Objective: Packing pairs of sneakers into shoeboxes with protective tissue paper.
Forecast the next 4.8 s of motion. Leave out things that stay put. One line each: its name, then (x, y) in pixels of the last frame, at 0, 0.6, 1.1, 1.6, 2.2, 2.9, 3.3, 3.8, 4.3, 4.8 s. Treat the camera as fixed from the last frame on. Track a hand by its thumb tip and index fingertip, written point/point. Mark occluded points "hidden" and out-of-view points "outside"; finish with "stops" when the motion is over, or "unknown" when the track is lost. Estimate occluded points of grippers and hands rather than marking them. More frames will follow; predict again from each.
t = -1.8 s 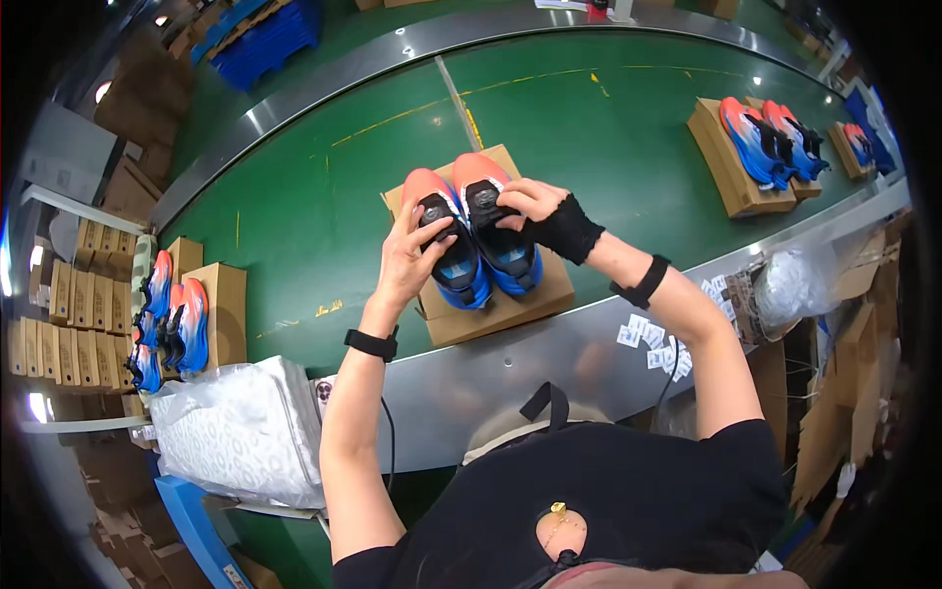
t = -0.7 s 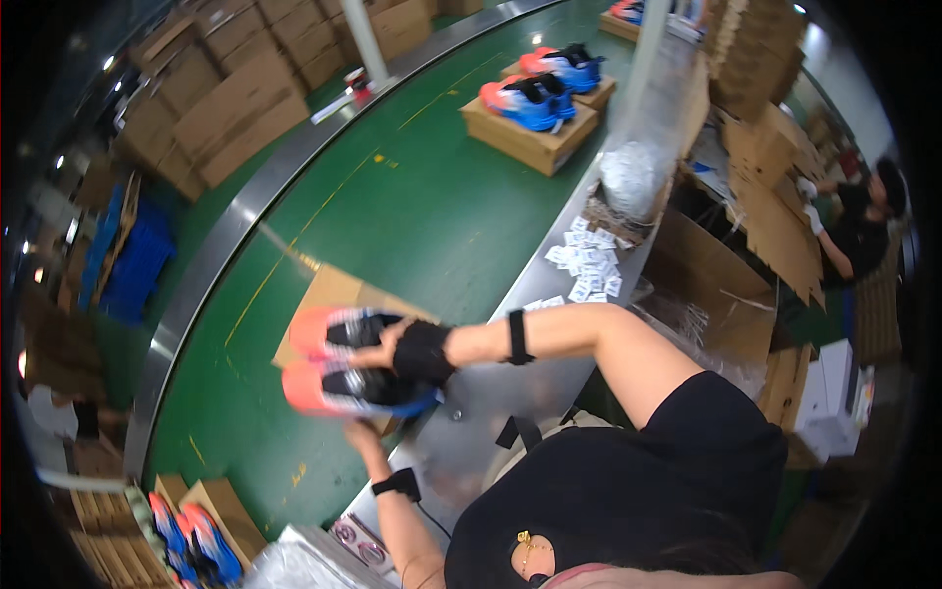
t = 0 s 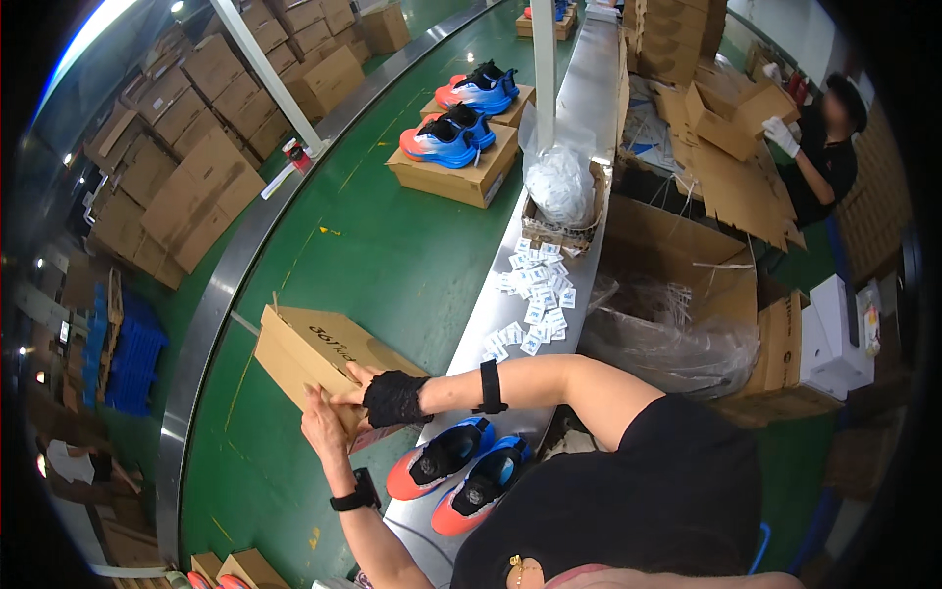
brown cardboard shoebox: (336, 371) (323, 405) (345, 402) (338, 406) (358, 389) (344, 413) (293, 403) stops
small white desiccant packet: hidden hidden (497, 353) (350, 427) (362, 442) (375, 475) (356, 497) hidden hidden hidden
white patterned tissue sheet: hidden hidden hidden hidden outside outside outside (297, 443) (357, 384) (361, 371)
left hand: (312, 387)/(329, 398) (317, 488)/(334, 485) (343, 506)/(340, 500) outside outside outside outside (340, 466)/(299, 455) (308, 531)/(320, 534) (323, 485)/(325, 481)
right hand: (365, 423)/(337, 399) (365, 333)/(347, 310) (490, 360)/(494, 358) (361, 428)/(336, 403) (367, 442)/(361, 436) (379, 478)/(377, 477) (362, 499)/(344, 503) (346, 319)/(356, 329) (478, 210)/(482, 217) (507, 465)/(509, 460)

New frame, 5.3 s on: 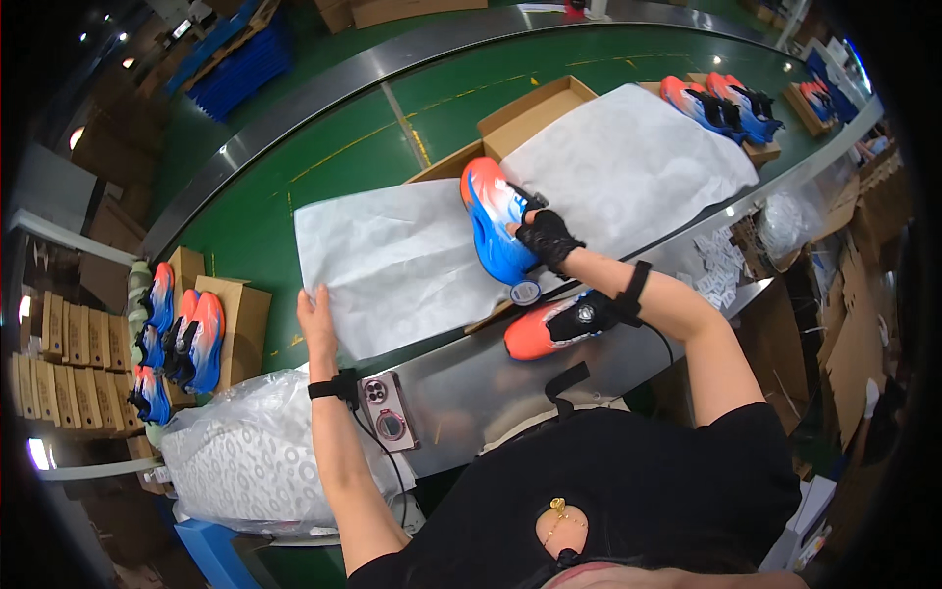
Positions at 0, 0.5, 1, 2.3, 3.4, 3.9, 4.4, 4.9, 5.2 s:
coral and blue sneaker: (497, 221) (458, 248) hidden hidden hidden hidden hidden hidden hidden
brown cardboard shoebox: (515, 162) (515, 162) (515, 162) (476, 227) (284, 568) (225, 568) (225, 568) hidden hidden
white patterned tissue sheet: (508, 228) (509, 185) (483, 222) hidden hidden hidden hidden hidden hidden
coral and blue sneaker: (183, 336) (183, 336) (183, 336) (183, 336) (183, 336) (183, 336) (243, 278) (471, 191) (494, 201)
coral and blue sneaker: (205, 342) (205, 342) (205, 342) (205, 342) (205, 342) (205, 342) (279, 293) (528, 198) (541, 185)
brown cardboard shoebox: (233, 333) (233, 333) (233, 333) (233, 333) (233, 333) (225, 342) (307, 287) (507, 215) (530, 201)
left hand: (326, 283)/(326, 280) (404, 230)/(405, 223) (463, 293)/(447, 252) (441, 260)/(439, 265) outside/(332, 577) (298, 575)/(307, 564) (257, 535)/(262, 527) (331, 310)/(333, 306) (467, 222)/(470, 230)
right hand: (511, 232)/(518, 230) (451, 273)/(460, 273) (601, 331)/(589, 292) (562, 273)/(533, 258) (401, 301)/(391, 283) (244, 310)/(254, 278) (336, 224)/(342, 211) (554, 143)/(541, 126) (556, 166)/(557, 162)

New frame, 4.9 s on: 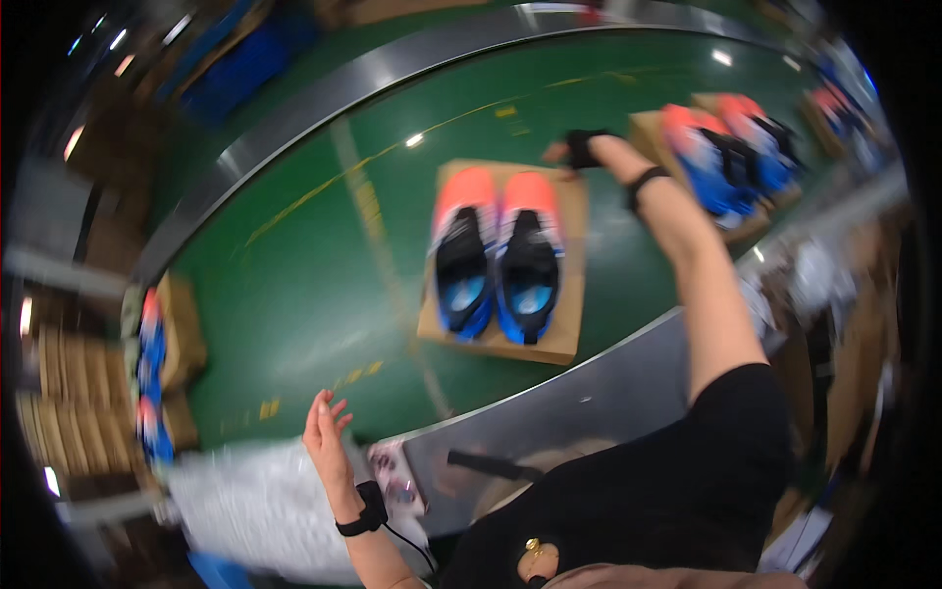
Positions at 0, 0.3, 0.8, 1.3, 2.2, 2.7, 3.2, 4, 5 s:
coral and blue sneaker: (462, 250) (491, 271) (545, 301) (545, 280) (546, 416) (569, 466) stops
coral and blue sneaker: (528, 256) (537, 246) (614, 272) (596, 258) (558, 342) (578, 410) stops
brown cardboard shoebox: (503, 268) (527, 261) (551, 280) (551, 280) (488, 277) (506, 265) (485, 289) (486, 340) (590, 349)
white patterned tissue sheet: hidden hidden hidden hidden hidden hidden hidden (287, 529) (273, 567)
left hand: (319, 412)/(321, 398) (459, 293)/(463, 294) (500, 326)/(490, 298) (530, 238)/(519, 224) (436, 329)/(428, 320) (523, 288)/(516, 270) (402, 379)/(399, 375) (332, 514)/(325, 514) (289, 515)/(304, 506)
right hand: (556, 183)/(539, 161) (561, 223)/(561, 213) (626, 289)/(624, 267) (591, 204)/(584, 204) (604, 401)/(579, 382) (569, 311)/(568, 279) (653, 226)/(652, 200) (517, 381)/(480, 386) (421, 524)/(365, 428)

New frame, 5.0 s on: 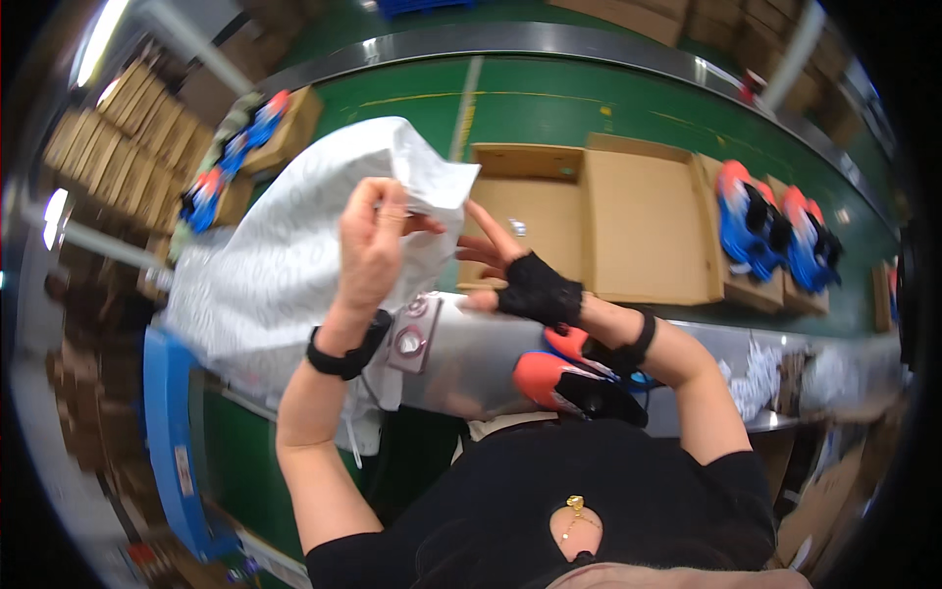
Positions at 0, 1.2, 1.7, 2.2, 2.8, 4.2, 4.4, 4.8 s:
coral and blue sneaker: (578, 390) (582, 391) (572, 221) hidden hidden hidden hidden hidden
coral and blue sneaker: (596, 353) (596, 353) (596, 353) (596, 353) (627, 364) hidden hidden hidden
brown cardboard shoebox: (586, 224) (586, 224) (586, 224) (586, 224) (586, 224) (554, 250) (590, 252) (517, 260)
white patterned tissue sheet: (324, 236) (656, 231) (614, 224) (613, 242) (635, 253) hidden hidden hidden
left hand: (401, 190)/(413, 199) (475, 229)/(474, 238) (430, 173)/(417, 179) (549, 277)/(557, 244) (590, 333)/(589, 282) (532, 280)/(522, 275) (561, 264)/(562, 270) (482, 351)/(502, 339)
right hand: (468, 305)/(476, 212) (591, 411)/(589, 412) (564, 251)/(582, 253) (626, 294)/(641, 275) (637, 411)/(638, 358) (613, 325)/(611, 305) (646, 323)/(644, 302) (697, 330)/(706, 303)

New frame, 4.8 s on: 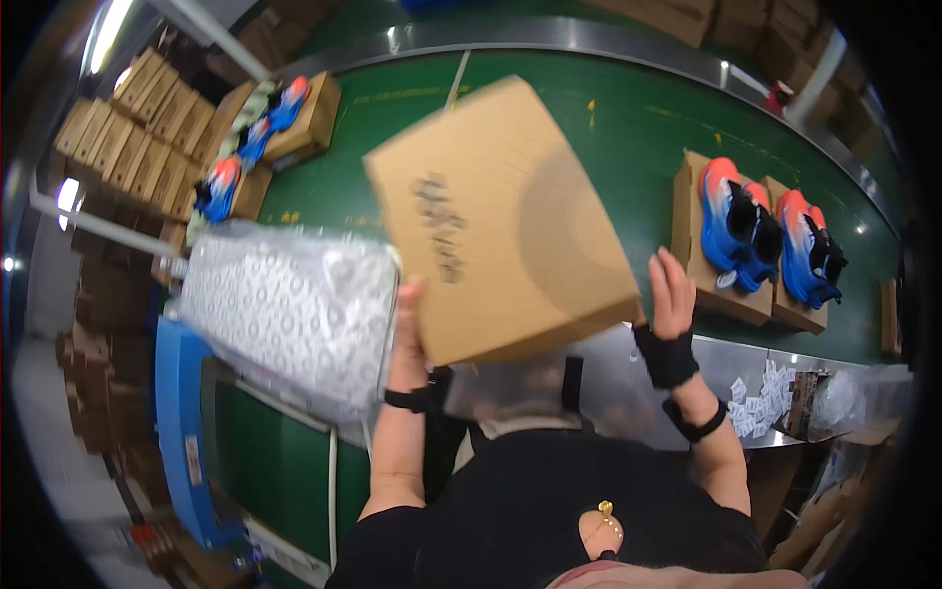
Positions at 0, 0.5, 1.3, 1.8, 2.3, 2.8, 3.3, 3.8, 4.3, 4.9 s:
brown cardboard shoebox: (497, 228) (262, 460) (262, 460) hidden hidden hidden hidden hidden hidden hidden
brown cardboard shoebox: (302, 121) (302, 121) (302, 121) (319, 131) (338, 144) (414, 135) (664, 191) (714, 207) stops
coral and blue sneaker: (256, 140) (256, 140) (256, 140) (267, 146) (281, 153) (354, 153) (621, 188) (727, 202) (715, 178) (715, 178)
coral and blue sneaker: (289, 103) (289, 103) (289, 103) (305, 106) (325, 110) (415, 107) (681, 171) (750, 185) stops
brown cardboard shoebox: (244, 191) (244, 191) (244, 191) (244, 191) (268, 178) (304, 145) (544, 135) (672, 142) (594, 154) (611, 153)
pair of coral and blue sneakers: (219, 188) (219, 188) (219, 188) (219, 188) (229, 188) (272, 160) (510, 140) (652, 148) (550, 169) (609, 170)
left hand: (406, 288)/(433, 283) (268, 485)/(290, 472) (242, 268)/(238, 267) (270, 280)/(258, 265) (240, 209)/(241, 209) (314, 179)/(320, 192) (553, 214)/(552, 231) (616, 249)/(617, 272) (493, 143)/(489, 158) (546, 161)/(556, 171)
right hand: (640, 294)/(645, 261) (488, 307)/(481, 294) (335, 137)/(347, 124) (334, 110)/(345, 108) (360, 134)/(379, 131) (468, 148)/(486, 141) (710, 259)/(729, 229) (716, 198)/(719, 181) (752, 242)/(760, 208) (627, 196)/(653, 180)

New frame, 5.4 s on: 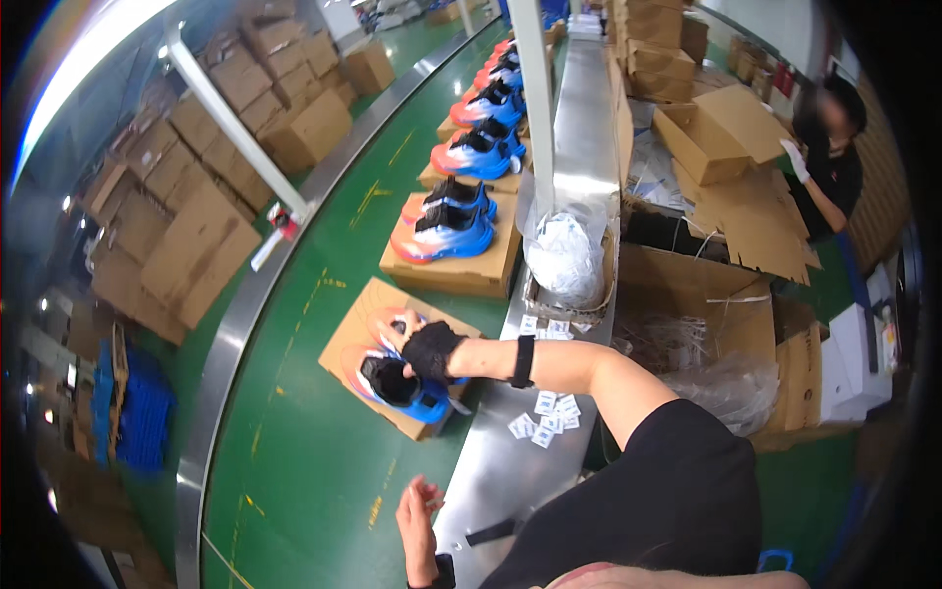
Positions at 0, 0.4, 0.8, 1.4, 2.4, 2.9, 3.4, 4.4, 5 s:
brown cardboard shoebox: (395, 358) (395, 358) (395, 358) (395, 358) (413, 321) (366, 383) (351, 422) (407, 411) (398, 449)
pair of coral and blue sneakers: (405, 368) (421, 342) (442, 404) (516, 489) stops
small white desiccant packet: hidden hidden hidden hidden hidden hidden hidden (442, 380) (428, 464)
left hand: (416, 486)/(428, 476) (562, 551)/(564, 539) outside outside (474, 567)/(474, 565) (432, 457)/(401, 442) (412, 478)/(391, 474) (448, 510)/(431, 515) outside
right hand: (414, 371)/(387, 320) (419, 342)/(395, 315) (487, 378)/(444, 390) (588, 532)/(577, 535) (411, 398)/(396, 375) (438, 378)/(408, 353) (418, 365)/(390, 341) (435, 359)/(434, 363) (401, 456)/(405, 455)

